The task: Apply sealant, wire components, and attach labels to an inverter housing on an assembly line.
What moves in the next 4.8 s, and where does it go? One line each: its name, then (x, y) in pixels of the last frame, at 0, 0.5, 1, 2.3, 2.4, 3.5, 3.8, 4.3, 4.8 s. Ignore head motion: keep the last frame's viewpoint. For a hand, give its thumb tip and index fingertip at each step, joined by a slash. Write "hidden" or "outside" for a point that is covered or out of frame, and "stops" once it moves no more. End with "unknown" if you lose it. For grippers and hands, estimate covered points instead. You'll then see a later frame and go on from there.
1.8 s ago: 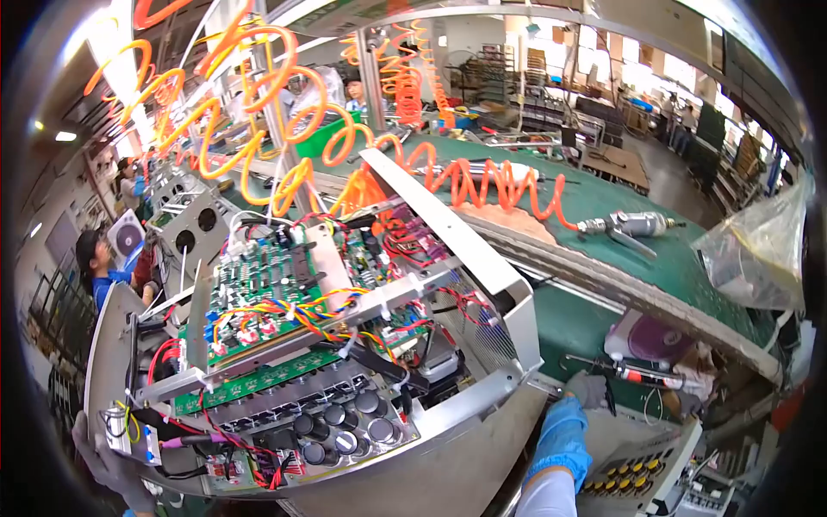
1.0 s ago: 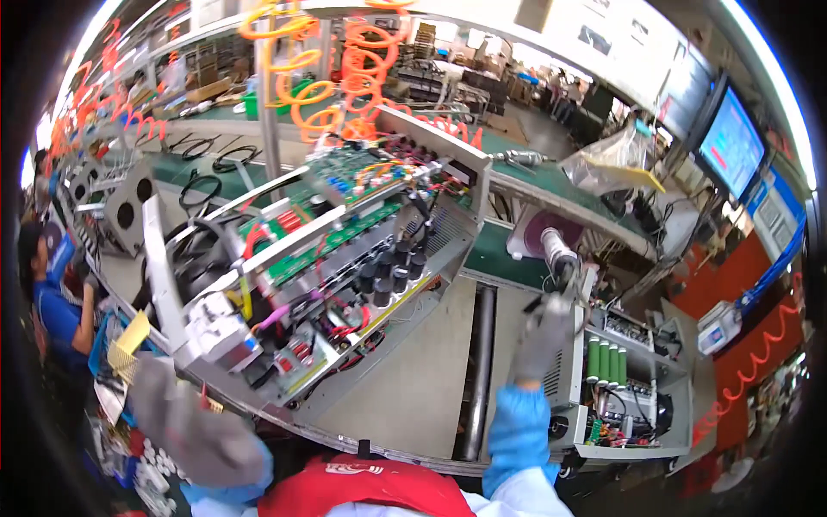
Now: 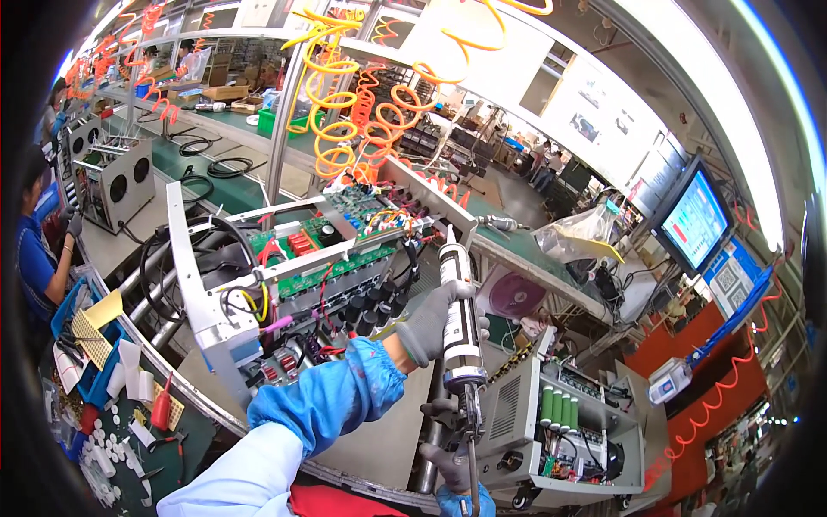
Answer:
caulking gun with sealant cartridge: (460, 330) (462, 312) (466, 310) (469, 319) (470, 319) (466, 330) (467, 331) (463, 331) (457, 329)
left hand: (470, 288)/(475, 298) (471, 271)/(475, 282) (474, 266)/(478, 280) (476, 274)/(481, 289) (476, 274)/(482, 290) (474, 286)/(480, 296) (472, 287)/(477, 299) (469, 289)/(473, 300) (464, 290)/(467, 300)
right hand: (420, 447)/(438, 406) (430, 424)/(444, 383) (437, 418)/(448, 385) (434, 424)/(440, 404) (434, 425)/(440, 405) (427, 435)/(434, 415) (425, 432)/(433, 413) (424, 431)/(432, 412) (428, 424)/(439, 405)

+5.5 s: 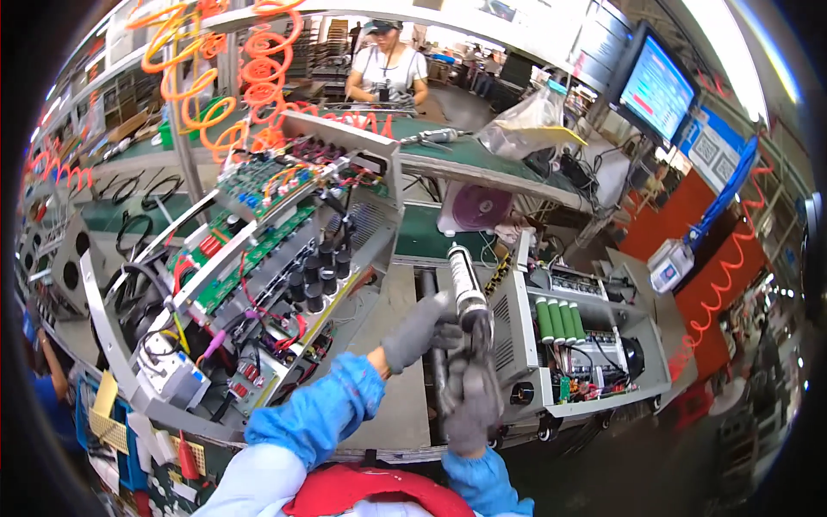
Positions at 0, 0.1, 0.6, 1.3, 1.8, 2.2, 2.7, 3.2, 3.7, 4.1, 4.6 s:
grey inverter housing with circuit boards: (252, 265) (252, 265) (252, 265) (245, 263) (238, 276) (292, 337) (359, 363) stops
caulking gun with sealant cartridge: (470, 300) (477, 288) (487, 229) (474, 238) (474, 238) (474, 238) hidden hidden hidden hidden hidden
black pliers: (97, 452) (97, 452) (97, 452) (97, 452) (97, 452) (97, 452) (97, 452) (97, 452) (97, 452) (95, 446) (77, 438)
left hand: (441, 297)/(452, 310) (431, 335)/(434, 337) (347, 449)/(337, 442) (98, 272)/(94, 254) (79, 247)/(92, 258) (118, 358)/(137, 338) (274, 513)/(280, 514) outside (130, 474)/(130, 472) (110, 444)/(100, 445) (89, 449)/(86, 440)
right hand: (468, 368)/(450, 367) (462, 330)/(449, 333) (459, 237)/(462, 246) (439, 246)/(447, 242) (221, 490)/(202, 442) (392, 457)/(403, 457) (397, 490)/(392, 477) (270, 412)/(264, 406) (288, 416)/(300, 410) (306, 444)/(306, 440) (314, 427)/(283, 431)

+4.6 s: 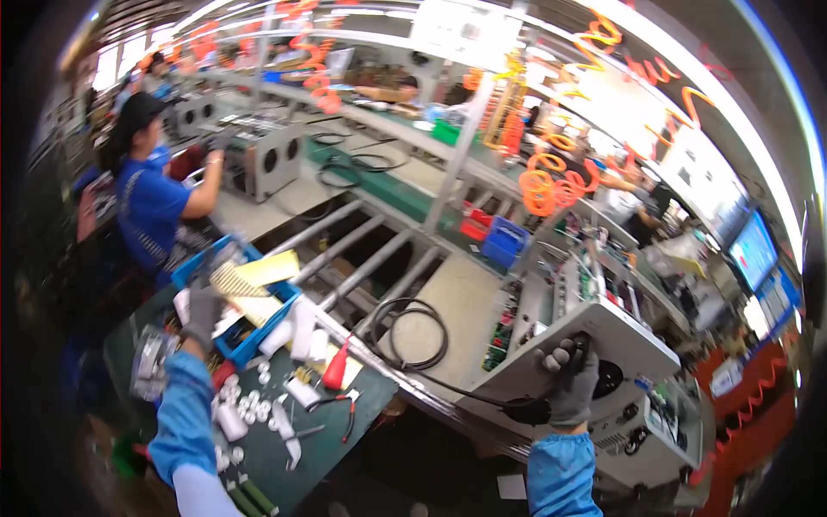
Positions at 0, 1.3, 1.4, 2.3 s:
grey inverter housing with circuit boards: (575, 336) (591, 339) stops
black pliers: (207, 269) (552, 351) (549, 348) (533, 345)
left hand: (214, 288)/(214, 279) (552, 365)/(536, 363) (549, 365)/(530, 362) (529, 339)/(530, 333)
right hand: (592, 343)/(572, 342) (652, 349)/(658, 330) (653, 348)/(660, 330) (639, 355)/(645, 340)

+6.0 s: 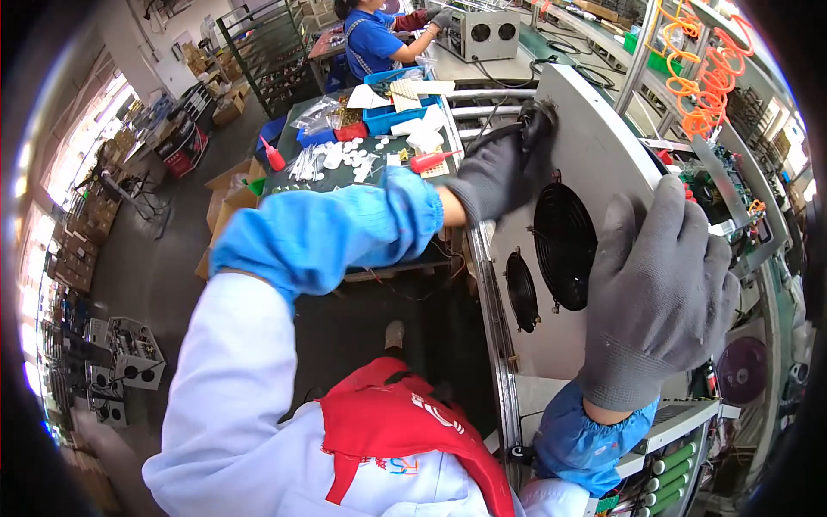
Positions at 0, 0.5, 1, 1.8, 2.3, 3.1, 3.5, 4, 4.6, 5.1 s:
grey inverter housing with circuit boards: (607, 213) (628, 218) (632, 215) (631, 209) (635, 210) (630, 208) (627, 214) (627, 215) (626, 206) (630, 206)
black pliers: (530, 140) (527, 155) (527, 153) (517, 144) (523, 143) (547, 176) (526, 151) (519, 147) (532, 152) (537, 147)
left hand: (526, 170)/(516, 145) (514, 192)/(518, 174) (519, 194)/(523, 177) (516, 168)/(526, 146) (511, 170)/(519, 151) (551, 196)/(541, 193) (521, 173)/(525, 153) (526, 173)/(527, 147) (521, 204)/(519, 195) (540, 194)/(535, 180)
right hand: (635, 201)/(678, 185) (648, 215)/(683, 208) (638, 210)/(678, 201) (630, 214)/(677, 197) (632, 217)/(681, 201) (629, 213)/(678, 199) (624, 219)/(676, 200) stops

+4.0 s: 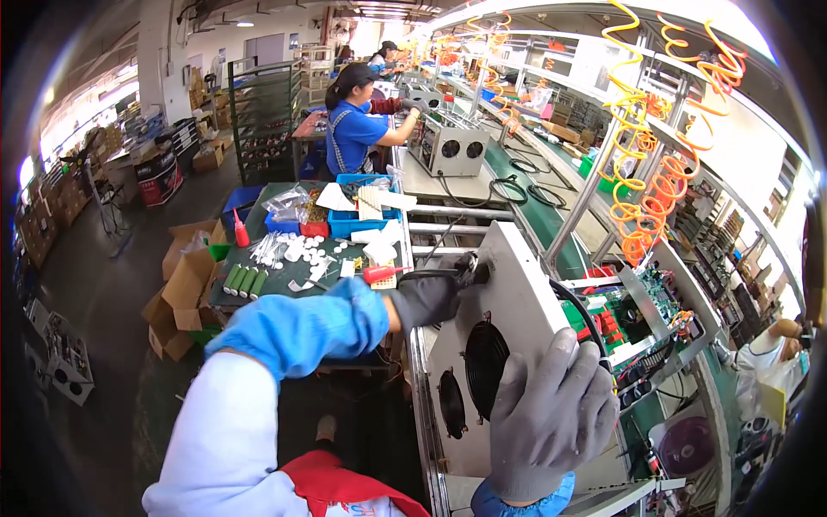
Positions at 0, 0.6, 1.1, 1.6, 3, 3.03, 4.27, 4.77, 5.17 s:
grey inverter housing with circuit boards: (549, 336) (548, 328) (552, 328) (540, 324) (546, 332) (547, 332) (518, 341) stops
black pliers: (459, 275) (468, 281) (474, 277) (460, 271) (462, 308) (460, 309) (346, 202) stops
left hand: (461, 300)/(465, 277) (454, 327)/(453, 319) (471, 320)/(469, 307) (462, 297)/(471, 283) (468, 316)/(456, 308) (465, 314)/(455, 311) (329, 234)/(333, 236) (275, 298)/(281, 294) (299, 292)/(303, 278)
right hand: (530, 349)/(579, 334) (529, 348)/(576, 335) (529, 351)/(575, 332) (522, 355)/(571, 333) (531, 350)/(577, 332) (532, 351)/(576, 333) (317, 316)/(329, 312) (311, 296)/(315, 289) (309, 284)/(315, 280)

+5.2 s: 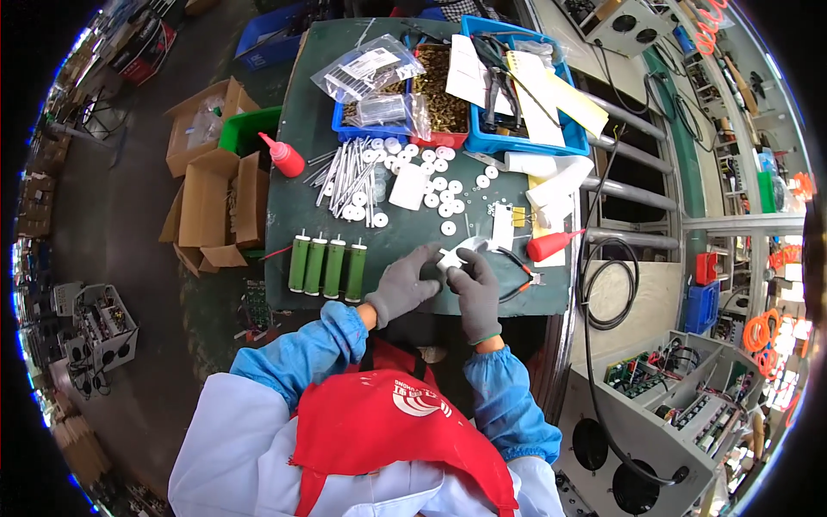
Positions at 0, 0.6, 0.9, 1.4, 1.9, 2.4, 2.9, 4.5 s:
white label backing strip: (457, 253) (485, 246) (480, 249) (389, 295) (290, 355) (233, 405) (168, 362) hidden
small label sticker: hidden hidden (475, 290) (382, 343) (297, 385) (306, 383) (235, 380) (194, 340)
left hand: (434, 280)/(433, 245) (489, 257)/(496, 256) (484, 274)/(483, 274) (390, 315)/(404, 293) (283, 371)/(291, 352) (258, 392)/(257, 384) (171, 353)/(172, 342) (175, 231)/(178, 223)
right hand: (453, 271)/(457, 252) (490, 301)/(503, 280) (484, 299)/(497, 275) (411, 314)/(415, 292) (305, 375)/(300, 365) (312, 386)/(315, 383) (237, 381)/(239, 379) (192, 340)/(195, 340)

